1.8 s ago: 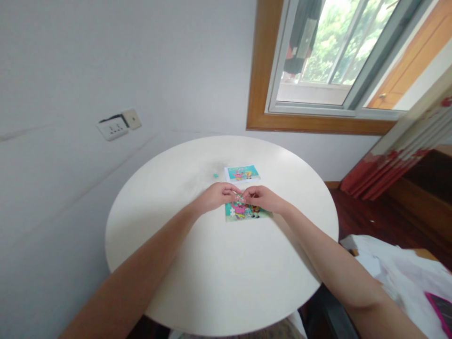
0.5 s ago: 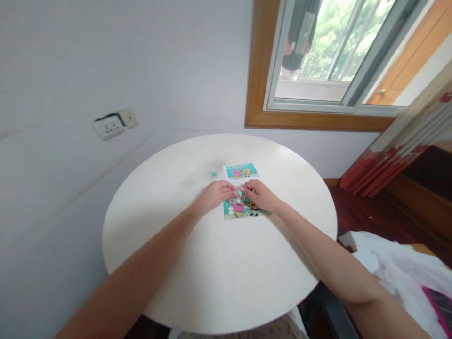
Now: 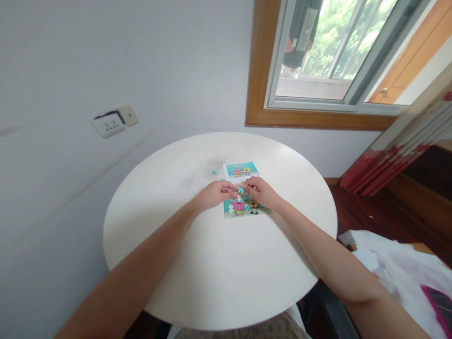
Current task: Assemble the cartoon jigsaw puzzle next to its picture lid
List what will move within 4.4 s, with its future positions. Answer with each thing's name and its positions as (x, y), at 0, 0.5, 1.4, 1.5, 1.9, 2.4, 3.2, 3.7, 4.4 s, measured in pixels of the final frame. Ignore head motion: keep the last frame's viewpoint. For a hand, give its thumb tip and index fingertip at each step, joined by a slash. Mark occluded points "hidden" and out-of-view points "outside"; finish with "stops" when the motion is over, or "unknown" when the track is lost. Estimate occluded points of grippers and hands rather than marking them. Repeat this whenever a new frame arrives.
teal-green jigsaw piece: (241, 190) (238, 191) (251, 191) stops
left hand: (240, 195)/(237, 195) (236, 188)/(235, 193) (242, 196)/(245, 192) (241, 200)/(246, 194) (242, 202)/(245, 196) (244, 195)/(244, 195) (243, 205)/(245, 199) stops
right hand: (242, 186)/(248, 195) (241, 189)/(244, 197) (253, 189)/(256, 195) (254, 189)/(258, 195) (254, 189)/(257, 194) (249, 191)/(251, 196) (250, 191)/(254, 192) stops

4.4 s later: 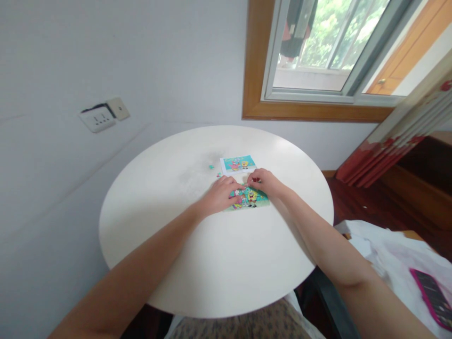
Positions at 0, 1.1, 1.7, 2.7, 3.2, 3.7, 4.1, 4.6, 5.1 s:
left hand: (241, 199)/(244, 190) (241, 198)/(246, 192) (241, 198)/(247, 192) (241, 196)/(245, 189) (242, 197)/(244, 192) (241, 198)/(245, 192) (241, 194)/(245, 190) (241, 187)/(241, 189) (240, 186)/(241, 189)
right hand: (248, 184)/(249, 185) (254, 188)/(250, 187) (255, 184)/(252, 186) (258, 189)/(254, 187) (255, 191)/(252, 187) (251, 188)/(253, 187) (249, 180)/(248, 178) (245, 183)/(247, 182) (245, 185)/(248, 182)

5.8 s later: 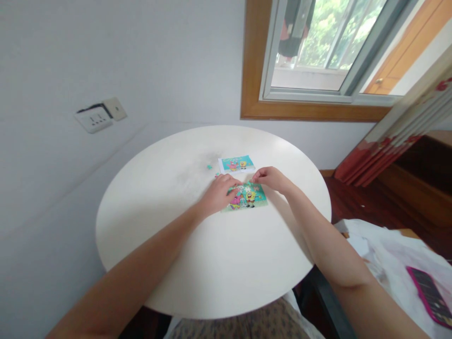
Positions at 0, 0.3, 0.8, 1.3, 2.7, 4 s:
left hand: (238, 189)/(242, 186) (240, 196)/(243, 190) (241, 197)/(244, 191) (240, 197)/(245, 191) (212, 173)/(216, 170) (211, 165)/(207, 168)

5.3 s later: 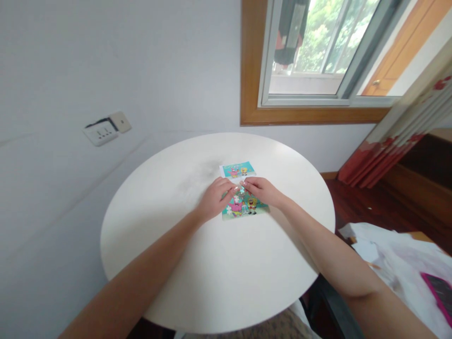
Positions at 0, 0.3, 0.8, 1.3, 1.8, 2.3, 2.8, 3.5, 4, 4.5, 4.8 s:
plain turquoise jigsaw piece: (239, 188) (239, 190) (232, 197) (229, 205) (229, 206) (229, 208) hidden hidden hidden hidden hidden
left hand: (237, 190)/(238, 193) (240, 193)/(237, 198) (227, 207)/(225, 204) (227, 217)/(226, 208) (227, 217)/(226, 208) (226, 217)/(226, 208) (226, 217)/(225, 208) (211, 185)/(214, 181) stops
right hand: (242, 184)/(251, 193) (242, 188)/(248, 195) (233, 198)/(240, 204) (228, 205)/(232, 208) (228, 208)/(232, 205) (234, 203)/(238, 210) (232, 208)/(237, 214) (241, 191)/(236, 192) (218, 184)/(220, 180) stops

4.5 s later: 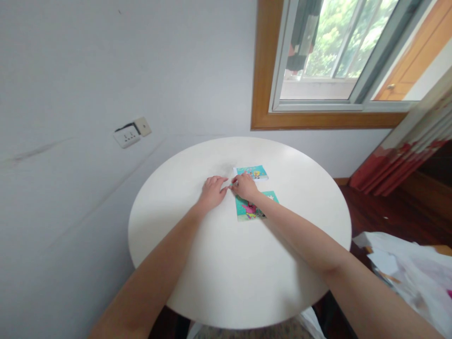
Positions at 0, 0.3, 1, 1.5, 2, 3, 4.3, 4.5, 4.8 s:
multicolored cartoon jigsaw piece: (232, 185) (232, 184) (232, 178) (272, 183) (271, 188) (250, 195) (249, 198) stops
left hand: (226, 187)/(227, 180) (225, 187)/(227, 180) (228, 180)/(231, 180) (255, 204)/(264, 195) (245, 199)/(257, 196) (239, 200)/(247, 207) stops
right hand: (230, 186)/(233, 182) (229, 187)/(233, 183) (233, 178)/(237, 179) (273, 183)/(270, 180) (273, 187)/(271, 186) (252, 196)/(249, 195) (251, 198)/(248, 195) (253, 189)/(251, 192) (254, 194)/(253, 197)

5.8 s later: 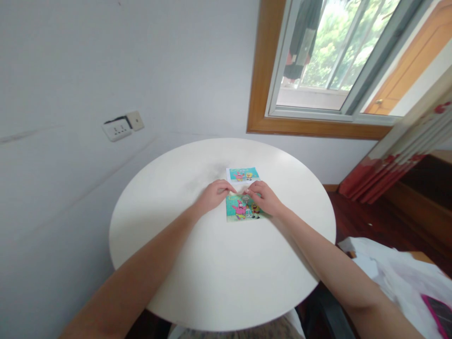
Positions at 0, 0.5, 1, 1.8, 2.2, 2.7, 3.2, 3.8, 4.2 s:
teal patterned jigsaw piece: hidden (228, 191) (228, 191) (227, 189) (232, 183) (243, 192) (254, 189) (261, 193) (262, 194)
left hand: (226, 190)/(234, 193) (225, 190)/(225, 186) (226, 191)/(225, 188) (225, 190)/(223, 189) (228, 183)/(229, 189) (242, 191)/(241, 198) (243, 203)/(249, 200) (246, 212)/(254, 207) (246, 212)/(255, 207)
right hand: (247, 191)/(244, 195) (250, 189)/(247, 192) (233, 190)/(231, 187) (231, 192)/(228, 191) (236, 179)/(234, 185) (245, 187)/(247, 194) (254, 186)/(257, 192) (263, 193)/(264, 197) (263, 193)/(264, 197)

